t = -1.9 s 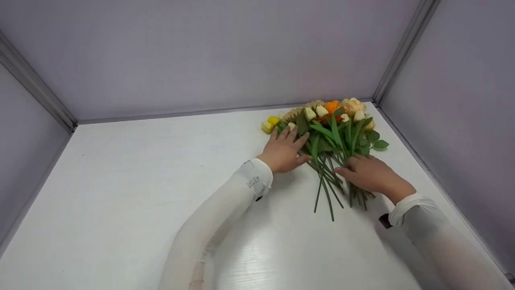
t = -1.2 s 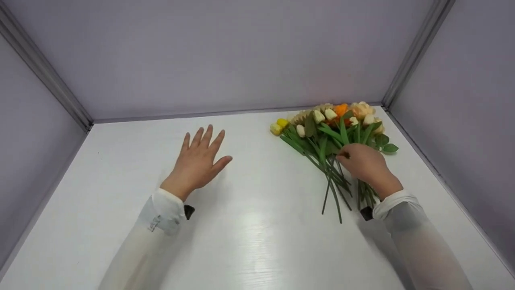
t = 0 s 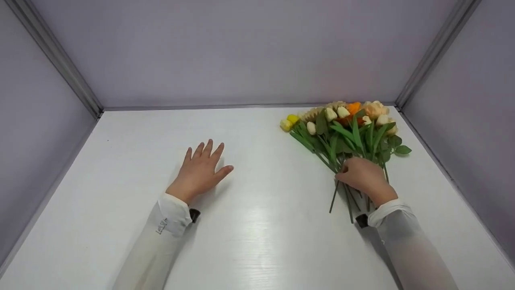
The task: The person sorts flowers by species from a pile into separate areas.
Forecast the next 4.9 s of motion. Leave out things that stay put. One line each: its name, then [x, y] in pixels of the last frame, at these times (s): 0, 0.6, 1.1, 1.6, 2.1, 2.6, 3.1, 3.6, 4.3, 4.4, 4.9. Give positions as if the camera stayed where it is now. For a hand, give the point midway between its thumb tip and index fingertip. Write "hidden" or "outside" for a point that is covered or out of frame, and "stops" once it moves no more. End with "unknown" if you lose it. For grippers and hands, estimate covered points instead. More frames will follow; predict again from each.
cream tulip with pink tinge: [331, 158] [325, 152] [299, 133] [282, 143] [275, 148] [211, 145] [155, 149] [142, 151] stops
left hand: [229, 154] [238, 156] [280, 182] [283, 190] [273, 191] [206, 179] [148, 183] [132, 185] [154, 160] [185, 148] [284, 182]
right hand: [340, 177] [334, 164] [298, 146] [282, 155] [281, 154] [303, 153] [325, 148] [331, 148] [348, 140] [357, 136] [366, 149]

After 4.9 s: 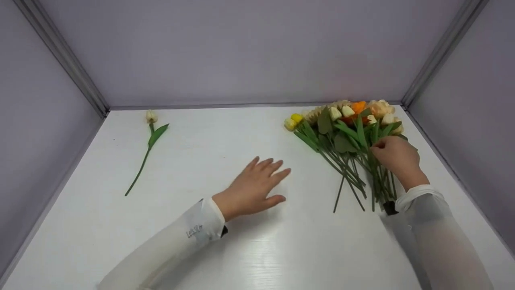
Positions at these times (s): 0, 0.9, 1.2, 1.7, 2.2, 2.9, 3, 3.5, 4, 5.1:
white tulip: [365, 145] [365, 146] [365, 144] [359, 134] [319, 128] [306, 136] [305, 137] [276, 140] [199, 137] [157, 146]
left hand: [287, 181] [320, 206] [319, 205] [313, 188] [310, 178] [303, 177] [300, 177] [265, 175] [187, 170] [146, 177]
right hand: [371, 148] [373, 158] [374, 155] [356, 136] [315, 131] [303, 137] [301, 137] [298, 141] [301, 153] [262, 183]

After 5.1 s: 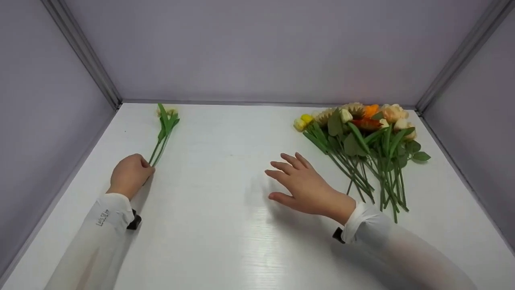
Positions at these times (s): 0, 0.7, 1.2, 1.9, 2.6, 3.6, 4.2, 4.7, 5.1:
pale pink tulip: [390, 154] [390, 154] [390, 154] [390, 154] [397, 154] [336, 135] [321, 141] [293, 139] [216, 125]
left hand: [154, 170] [198, 150] [284, 171] [356, 209] [360, 210] [323, 174] [312, 177] [279, 171] [206, 156]
right hand: [268, 182] [307, 166] [366, 154] [392, 166] [392, 164] [329, 136] [316, 139] [309, 146] [293, 163]

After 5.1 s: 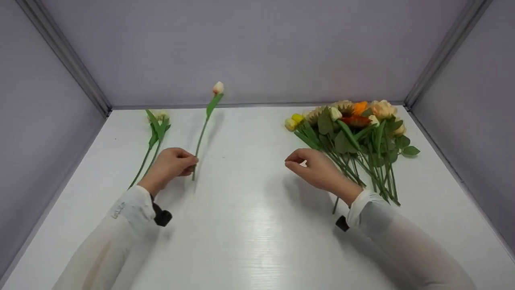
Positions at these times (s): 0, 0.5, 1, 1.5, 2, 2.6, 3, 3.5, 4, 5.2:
pale pink tulip: [204, 129] [159, 147] [160, 147] [160, 147] [165, 144] stops
white tulip: [357, 146] [357, 146] [357, 146] [357, 146] [357, 146] [357, 146] [359, 148] [358, 147] [355, 142] [296, 138]
left hand: [197, 159] [152, 172] [149, 172] [151, 167] [205, 143] [310, 179] [334, 212] [333, 218] [328, 200] [299, 181]
right hand: [284, 163] [246, 176] [236, 189] [244, 184] [280, 160] [355, 145] [364, 155] [363, 156] [353, 146] [294, 141]

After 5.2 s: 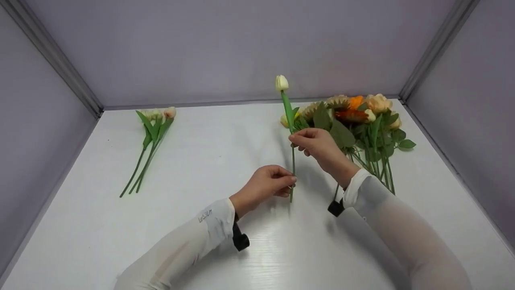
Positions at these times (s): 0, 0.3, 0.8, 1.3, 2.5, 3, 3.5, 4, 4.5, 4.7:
white tulip: [292, 135] [288, 142] [247, 130] [156, 136] [163, 146] stops
left hand: [296, 178] [289, 180] [238, 169] [153, 164] [159, 158] [227, 154] [300, 183] [338, 203] stops
right hand: [290, 138] [285, 140] [274, 149] [236, 173] [253, 175] [291, 157] [348, 147] [379, 155] stops

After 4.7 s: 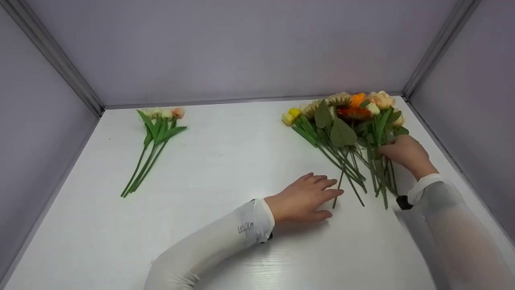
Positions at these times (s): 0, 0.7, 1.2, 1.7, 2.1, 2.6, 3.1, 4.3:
white tulip: [379, 146] [338, 129] [295, 136] [274, 135] [199, 129] [143, 141] [144, 146] [145, 146]
left hand: [336, 201] [322, 169] [304, 167] [275, 163] [199, 156] [140, 165] [139, 168] [294, 187]
right hand: [385, 152] [336, 130] [298, 134] [286, 139] [264, 155] [230, 178] [237, 182] [326, 155]

